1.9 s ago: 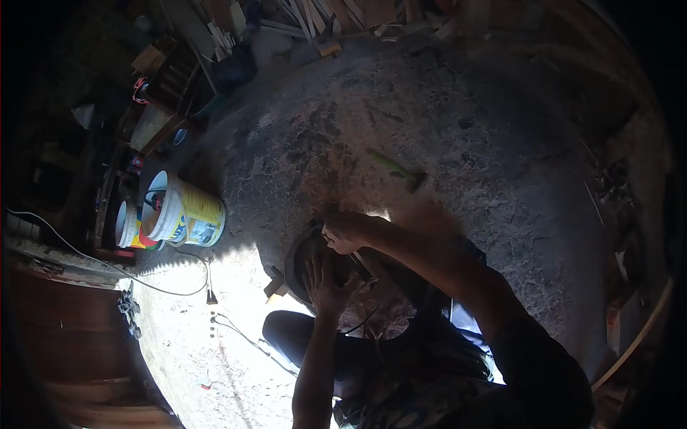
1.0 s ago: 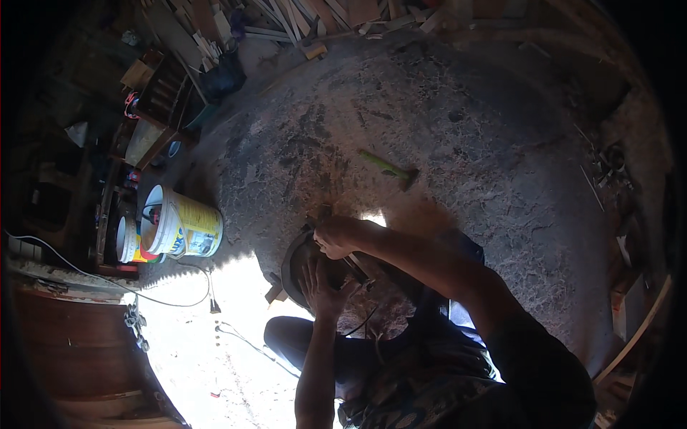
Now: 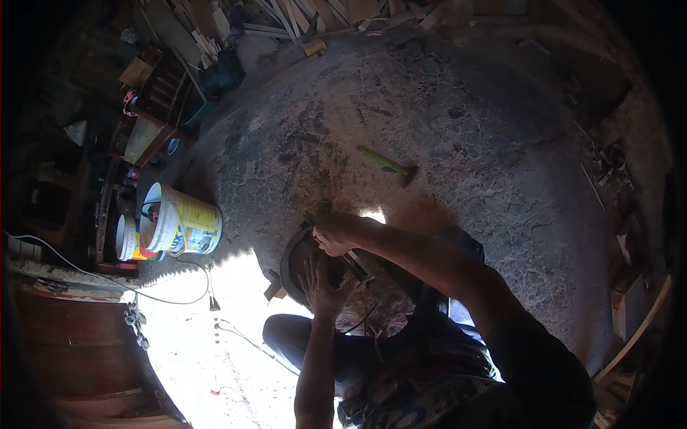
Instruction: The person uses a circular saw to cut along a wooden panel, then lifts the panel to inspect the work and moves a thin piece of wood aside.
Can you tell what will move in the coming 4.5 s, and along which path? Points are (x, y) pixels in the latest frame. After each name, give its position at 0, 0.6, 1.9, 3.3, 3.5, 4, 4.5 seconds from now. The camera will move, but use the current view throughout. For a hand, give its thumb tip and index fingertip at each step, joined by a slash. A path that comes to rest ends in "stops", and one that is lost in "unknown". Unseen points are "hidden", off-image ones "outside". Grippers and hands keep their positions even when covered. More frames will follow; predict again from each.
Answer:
left hand: (358, 281)/(320, 255) (344, 274)/(311, 257) (298, 271)/(281, 264) (309, 268)/(283, 267) stops

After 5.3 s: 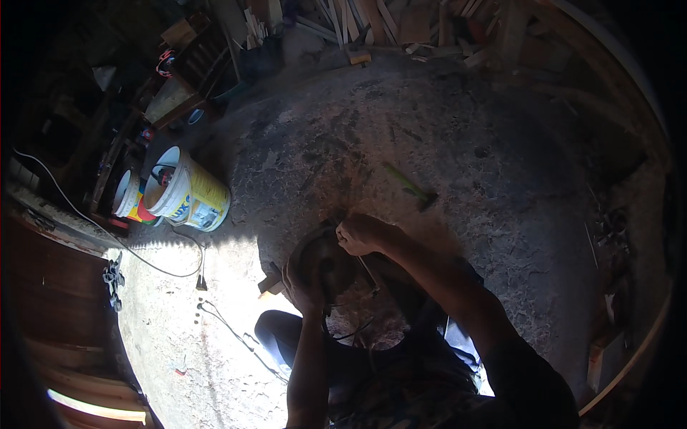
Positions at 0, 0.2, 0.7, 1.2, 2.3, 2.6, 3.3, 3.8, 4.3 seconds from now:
circular saw: (327, 266) (327, 267) (328, 260) (325, 259) (330, 256) (327, 259) (335, 259) (356, 250) (412, 267)
saw edge guide (wood block with metal bar): (270, 282) (270, 282) (270, 282) (270, 282) (270, 282) (270, 282) (270, 282) (270, 282) (293, 273)
left hand: (317, 267)/(291, 260) (309, 268)/(289, 263) (305, 276)/(298, 279) (312, 280)/(306, 283) (312, 279)/(314, 284) (311, 283)/(315, 283) (317, 276)/(311, 277) (344, 238)/(332, 230) (278, 277)/(278, 273)
right hand: (346, 245)/(349, 239) (342, 240)/(346, 237) (373, 250)/(375, 238) (358, 292)/(357, 275) (365, 286)/(364, 272) (365, 280)/(362, 274) (340, 301)/(339, 282) (338, 274)/(344, 249) (405, 291)/(409, 260)

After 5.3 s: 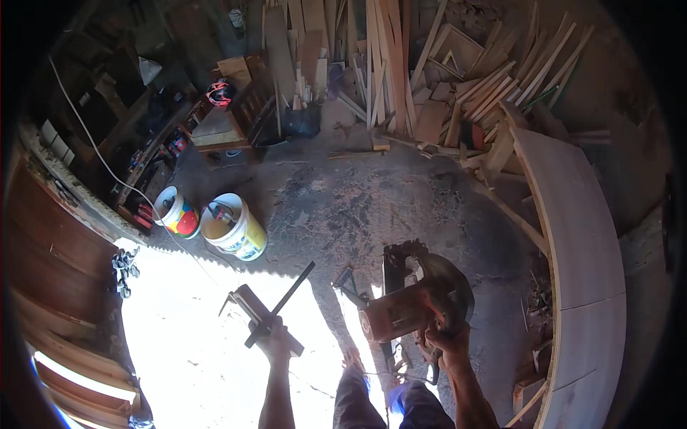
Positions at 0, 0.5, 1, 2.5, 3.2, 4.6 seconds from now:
circular saw: (421, 300) (541, 357) hidden hidden hidden hidden
saw edge guide (wood block with metal bar): (266, 322) outside outside hidden outside outside
left hand: (274, 322)/(261, 321) outside/(156, 423) outside unknown
right hand: (427, 336)/(430, 311) (563, 410)/(581, 342) unknown

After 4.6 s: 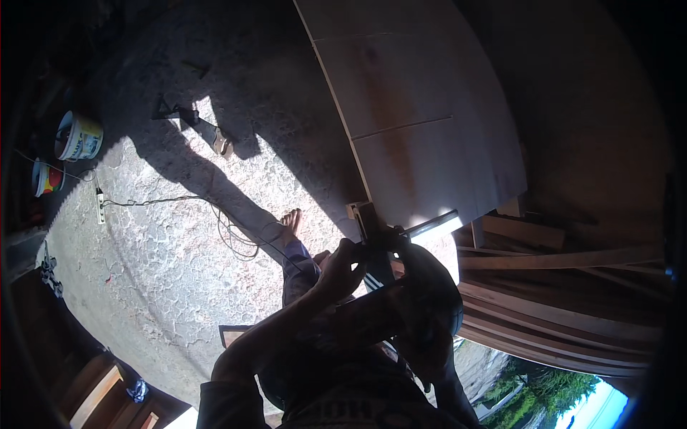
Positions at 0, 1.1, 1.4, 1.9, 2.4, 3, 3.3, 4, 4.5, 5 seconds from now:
circular saw: (406, 298) (405, 288) (399, 284) (403, 282) (406, 281) (391, 280) (390, 280) (395, 280) stops
saw edge guide (wood block with metal bar): (370, 234) (342, 218) (341, 214) (342, 213) (341, 213) (341, 213) (341, 213) (343, 213) (348, 212) (359, 213)
left hand: (365, 261)/(357, 250) (320, 248)/(315, 245) (319, 246)/(313, 242) (317, 243)/(312, 238) (317, 244)/(312, 238) (318, 246)/(313, 238) (317, 248)/(313, 239) (322, 248)/(317, 236) (325, 245)/(320, 231) (330, 239)/(334, 230)
right hand: (393, 344)/(418, 318) (369, 346)/(370, 322) (357, 341)/(364, 313) (361, 335)/(370, 299) (365, 333)/(373, 298) (345, 331)/(355, 294) (344, 333)/(352, 297) (349, 333)/(357, 299) (356, 335)/(363, 298) (354, 331)/(363, 296)

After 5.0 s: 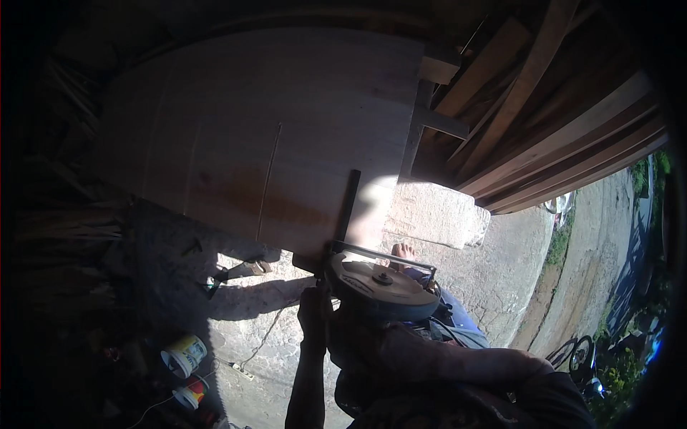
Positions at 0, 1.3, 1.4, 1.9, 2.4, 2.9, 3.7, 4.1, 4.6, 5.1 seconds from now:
circular saw: (381, 291) (381, 289) (381, 290) (384, 291) (389, 290) (384, 290) (374, 288) (366, 285) (347, 281) (332, 280)
saw edge guide (wood block with metal bar): (328, 255) (330, 254) (331, 254) (332, 256) (337, 255) (333, 256) (324, 253) (317, 252) (301, 245) (286, 246)
left hand: (328, 294)/(323, 287) (315, 290)/(307, 267) (308, 276)/(299, 241) (306, 268)/(294, 230) (298, 257)/(294, 231) (309, 273)/(295, 231) (301, 271)/(295, 230) (301, 269)/(276, 220) (288, 264)/(275, 220) (261, 298)/(260, 288)
right hand: (363, 363)/(350, 336) (366, 362)/(361, 345) (364, 363)/(362, 345) (361, 368)/(369, 347) (370, 363)/(369, 345) (365, 362)/(373, 349) (360, 362)/(361, 347) (354, 361)/(352, 345) (323, 355)/(331, 348) (303, 346)/(303, 335)

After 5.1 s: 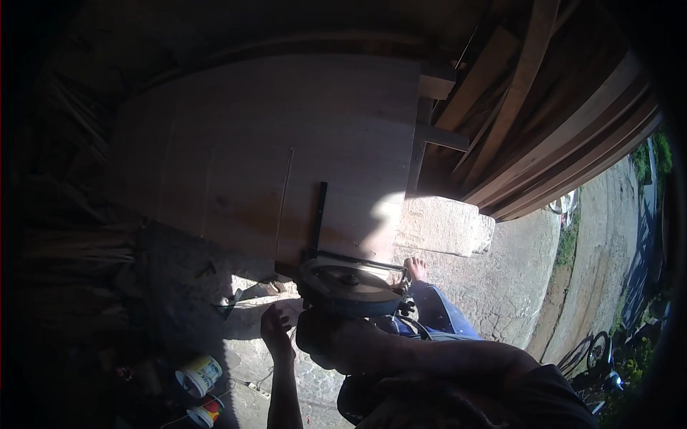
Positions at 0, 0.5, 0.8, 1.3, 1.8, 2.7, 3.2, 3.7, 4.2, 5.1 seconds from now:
circular saw: (348, 292) (317, 290) (303, 280) (260, 274) (218, 257) (163, 237) (145, 226) (131, 218) (122, 215) (108, 206)
saw edge guide (wood block with metal bar): (304, 262) (279, 276) (268, 270) (230, 264) (196, 250) (150, 230) (135, 224) (123, 216) (115, 211) (103, 203)
left hand: (279, 313)/(277, 304) (308, 338)/(315, 323) (306, 322)/(304, 314) (253, 308)/(259, 300) (216, 288)/(223, 281) (163, 266)/(170, 261) (146, 254)/(152, 249) (133, 244)/(138, 241) (124, 239)/(129, 236) (110, 229)/(116, 226)
right hand: (322, 355)/(322, 345) (319, 335)/(307, 311) (298, 324)/(284, 294) (255, 302)/(245, 274) (211, 276)/(209, 262) (156, 252)/(162, 239) (138, 240)/(143, 229) (123, 230)/(128, 222) (114, 225)/(120, 217) (102, 216)/(107, 209)

